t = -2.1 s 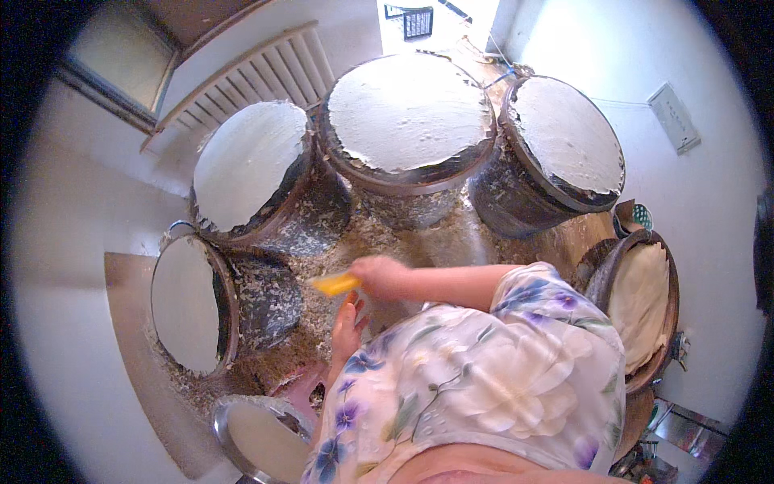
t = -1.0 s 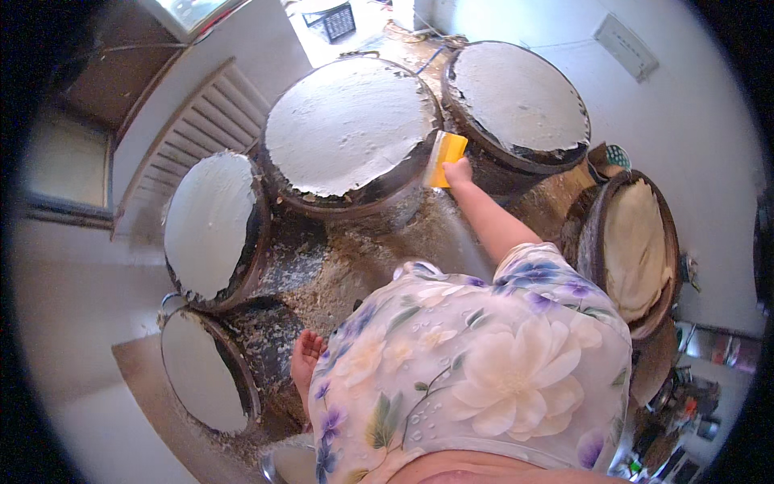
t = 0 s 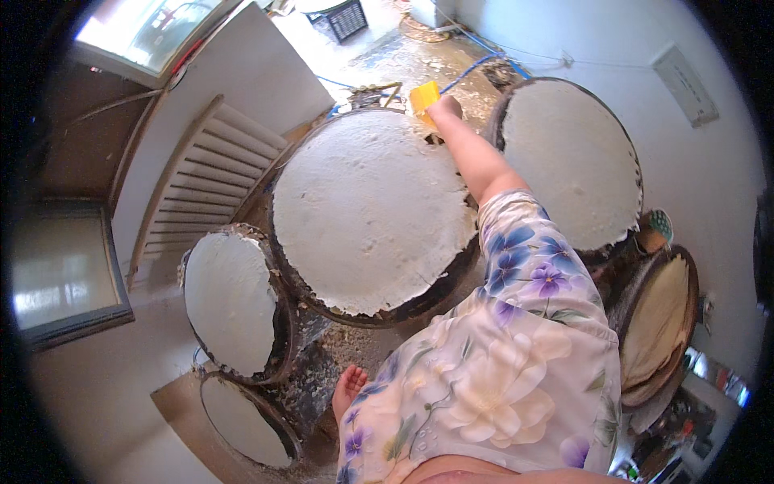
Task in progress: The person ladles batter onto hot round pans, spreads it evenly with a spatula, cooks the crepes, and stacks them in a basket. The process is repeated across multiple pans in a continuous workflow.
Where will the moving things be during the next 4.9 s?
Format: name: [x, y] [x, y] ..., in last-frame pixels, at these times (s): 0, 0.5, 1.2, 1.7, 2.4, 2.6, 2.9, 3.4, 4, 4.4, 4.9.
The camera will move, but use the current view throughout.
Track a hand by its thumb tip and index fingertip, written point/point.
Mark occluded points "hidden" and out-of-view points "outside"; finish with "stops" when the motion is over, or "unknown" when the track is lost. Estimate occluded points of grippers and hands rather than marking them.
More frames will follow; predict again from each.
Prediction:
yellow scraper with metal blade: [424, 100] [295, 133] [348, 341] [310, 326] [254, 266] [250, 230] [238, 228] [228, 201] [280, 347] [348, 429] [364, 432]
left hand: [341, 374]/[351, 367] [363, 403]/[371, 394] [368, 410]/[375, 400] [341, 422]/[347, 413] [308, 427]/[314, 416] [306, 427]/[311, 417] [302, 423]/[309, 413] [301, 420]/[308, 411] [311, 424]/[317, 413] [343, 439]/[346, 431] [360, 428]/[363, 423]
right hand: [430, 108]/[439, 107] [309, 121]/[310, 120] [341, 327]/[335, 328] [328, 324]/[317, 320] [270, 261]/[265, 259] [265, 234]/[265, 232] [254, 223]/[253, 221] [242, 202]/[243, 199] [284, 352]/[279, 342] [353, 433]/[343, 425] [374, 436]/[363, 426]

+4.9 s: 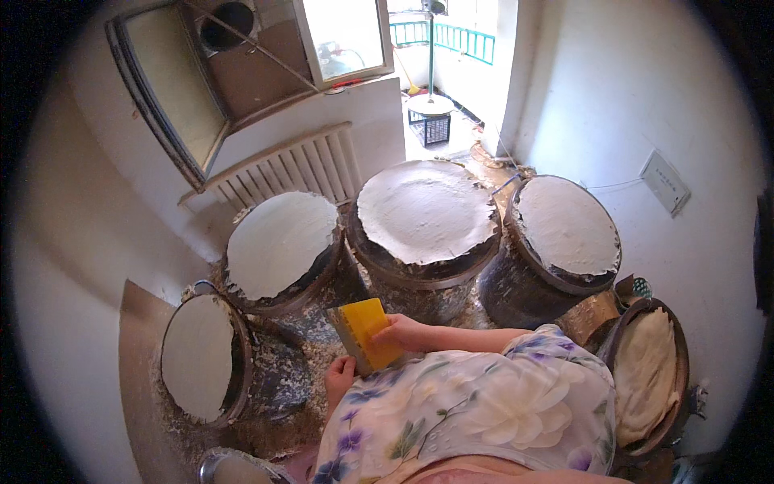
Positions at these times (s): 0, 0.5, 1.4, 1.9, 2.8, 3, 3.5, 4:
yellow scraper with metal blade: [365, 335] [426, 285] [515, 278] [514, 287] [451, 349] [444, 364] [436, 394] [608, 393]
large thin round crepe: [427, 212] [427, 212] [429, 212] [426, 193] [406, 279] [387, 313] [391, 371] [609, 345]
left hand: [350, 357]/[353, 358] [394, 312]/[390, 316] [386, 234]/[389, 239] [381, 210]/[384, 210] [352, 314]/[350, 309] [330, 339]/[329, 335] [332, 356]/[327, 349] [647, 291]/[648, 291]
right hand: [375, 339]/[366, 332] [435, 286]/[426, 283] [519, 281]/[516, 276] [515, 289]/[512, 285] [469, 346]/[469, 342] [457, 364]/[456, 360] [450, 402]/[451, 396] [612, 397]/[609, 390]

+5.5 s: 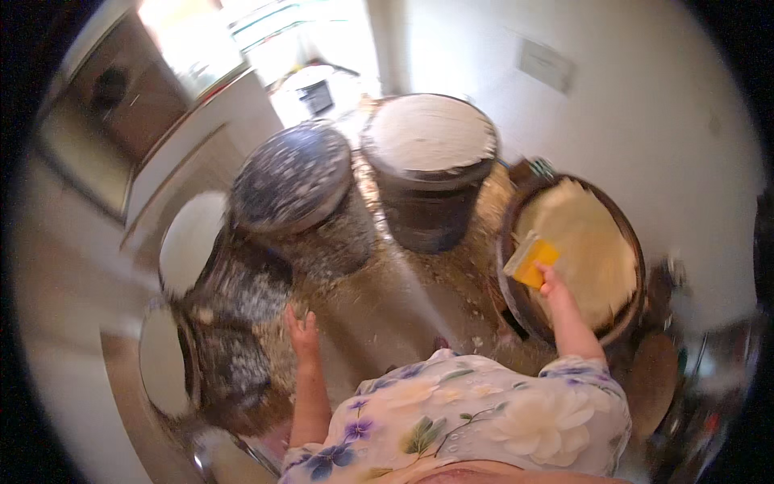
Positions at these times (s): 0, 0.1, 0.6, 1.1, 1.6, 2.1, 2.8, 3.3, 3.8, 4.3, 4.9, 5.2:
yellow scraper with metal blade: [531, 260] [453, 257] [257, 427] [282, 469] [284, 480] outside outside outside [306, 481] outside outside [206, 381]
long-handled metal ladle: hidden hidden [248, 471] [251, 481] outside outside [261, 482] outside [242, 471] outside [179, 424] [180, 284]
metal spreading spatula with wooden handle: hidden hidden [245, 450] [245, 450] [250, 448] [237, 470] [222, 456] [233, 445] [238, 443] [246, 443] [205, 406] [220, 260]
left hand: [318, 313]/[313, 307] [292, 345]/[285, 339] [264, 419]/[270, 409] [279, 472]/[278, 464] [283, 483]/[286, 479] [308, 483]/outside outside outside [308, 482]/[314, 479] outside outside [205, 391]/[206, 387]
right hand: [546, 267]/[543, 265] [464, 268]/[460, 261] [278, 419]/[265, 417] [242, 407]/[248, 405] [256, 427]/[265, 428] [252, 435]/[250, 433] [230, 408]/[226, 406] [259, 417]/[257, 412] [266, 423]/[266, 419] [276, 423]/[277, 416] [241, 412]/[242, 406] [259, 289]/[264, 286]

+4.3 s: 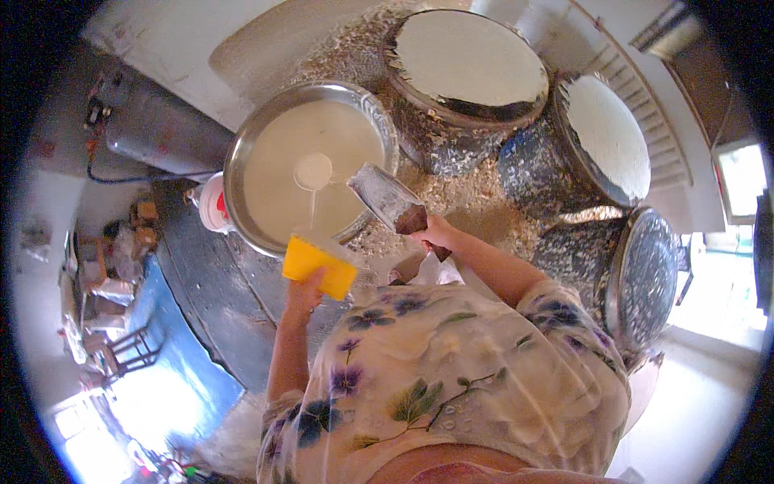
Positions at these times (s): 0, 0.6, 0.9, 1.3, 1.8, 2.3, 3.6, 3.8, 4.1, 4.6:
yellow scraper with metal blade: [323, 264] [334, 274] [544, 255] [609, 299] [639, 309] [506, 201] [346, 233] [350, 240] [424, 221] [579, 250]
long-handled metal ladle: [313, 177] [450, 139] [642, 225] [673, 303] [705, 313] [576, 143] hidden hidden hidden hidden
metal spreading spatula with wooden handle: [389, 201] [463, 171] [629, 249] [654, 337] [640, 333] [627, 328] [635, 315] [633, 292] [641, 342] [648, 301]
left hand: [320, 275]/[322, 266] [329, 288]/[320, 268] [539, 267]/[535, 250] [601, 300]/[598, 292] [636, 309]/[634, 306] [504, 214]/[500, 206] [368, 233]/[364, 235] [393, 224]/[388, 228] [450, 207]/[447, 212] [583, 243]/[577, 243]
right hand: [413, 236]/[421, 237] [446, 217]/[451, 214] [582, 269]/[581, 272] [614, 339]/[611, 342] [606, 345]/[614, 338] [588, 332]/[597, 328] [601, 316]/[608, 314] [603, 317]/[609, 309] [610, 345]/[618, 342] [616, 328]/[620, 319]

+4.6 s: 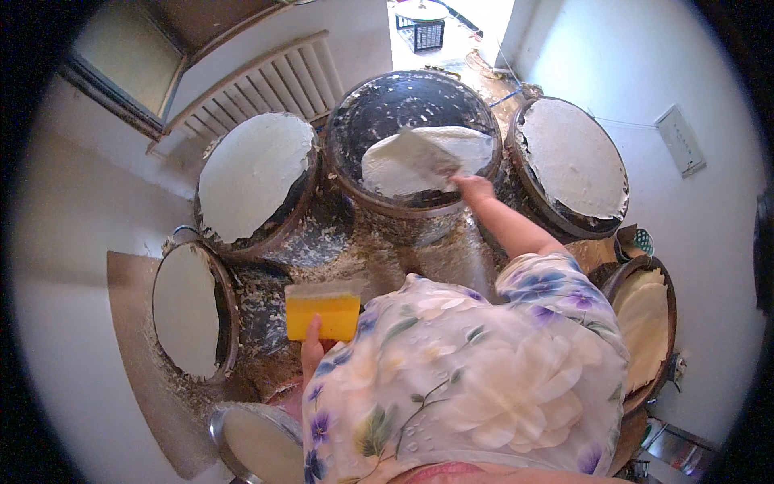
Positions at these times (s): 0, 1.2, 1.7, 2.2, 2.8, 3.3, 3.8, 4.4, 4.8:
yellow scraper with metal blade: [323, 312] [338, 287] [321, 300] [331, 292] [328, 282] [327, 278] [325, 273] [326, 266] [330, 255]
metal spreading spatula with wooden handle: [426, 157] [376, 168] [468, 125] [442, 115] [368, 137] [439, 104] [421, 96] [368, 115] [451, 87]
left hand: [312, 317]/[319, 309] [326, 293]/[336, 300] [312, 302]/[323, 306] [323, 295]/[332, 299] [319, 286]/[328, 285] [320, 280]/[328, 286] [315, 277]/[326, 281] [317, 269]/[325, 266] [319, 257]/[329, 261]
right hand: [464, 189]/[454, 181] [420, 190]/[409, 183] [456, 164]/[457, 152] [465, 145]/[462, 145] [410, 155]/[401, 153] [438, 137]/[439, 128] [446, 122]/[445, 122] [402, 132]/[397, 132] [463, 112]/[462, 112]

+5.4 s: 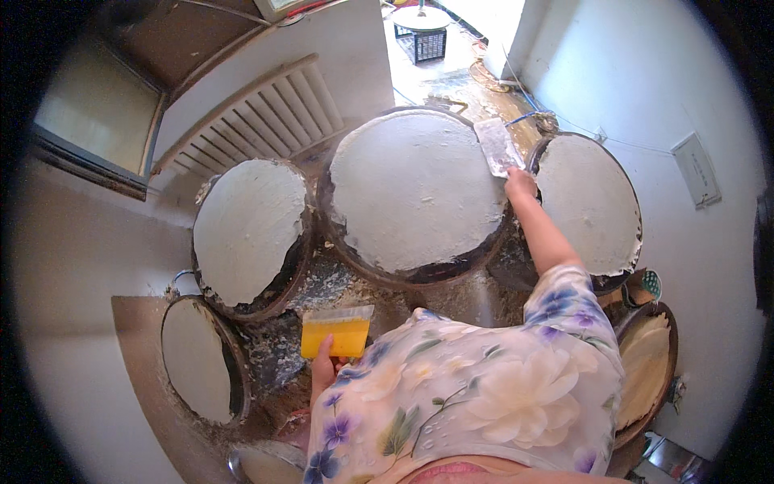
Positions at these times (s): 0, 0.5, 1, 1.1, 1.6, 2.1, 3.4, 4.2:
yellow scraper with metal blade: [336, 333] [334, 382] [339, 445] [343, 462] [328, 480] [354, 392] [599, 279] [634, 209]
metal spreading spatula with wooden handle: [498, 148] [296, 179] [253, 467] [272, 483] outside hidden hidden hidden
left hand: [328, 335]/[338, 341] [329, 386]/[341, 388] [341, 453]/[346, 443] [343, 470]/[347, 460] [329, 482]/[330, 477] [378, 404]/[374, 388] [468, 316]/[476, 318] [483, 281]/[485, 285]
right hand: [512, 176]/[508, 173] [342, 183]/[339, 184] [272, 431]/[261, 430] [284, 453]/[280, 449] [340, 426]/[344, 416] [384, 391]/[379, 383] [599, 295]/[601, 293] [633, 217]/[635, 224]

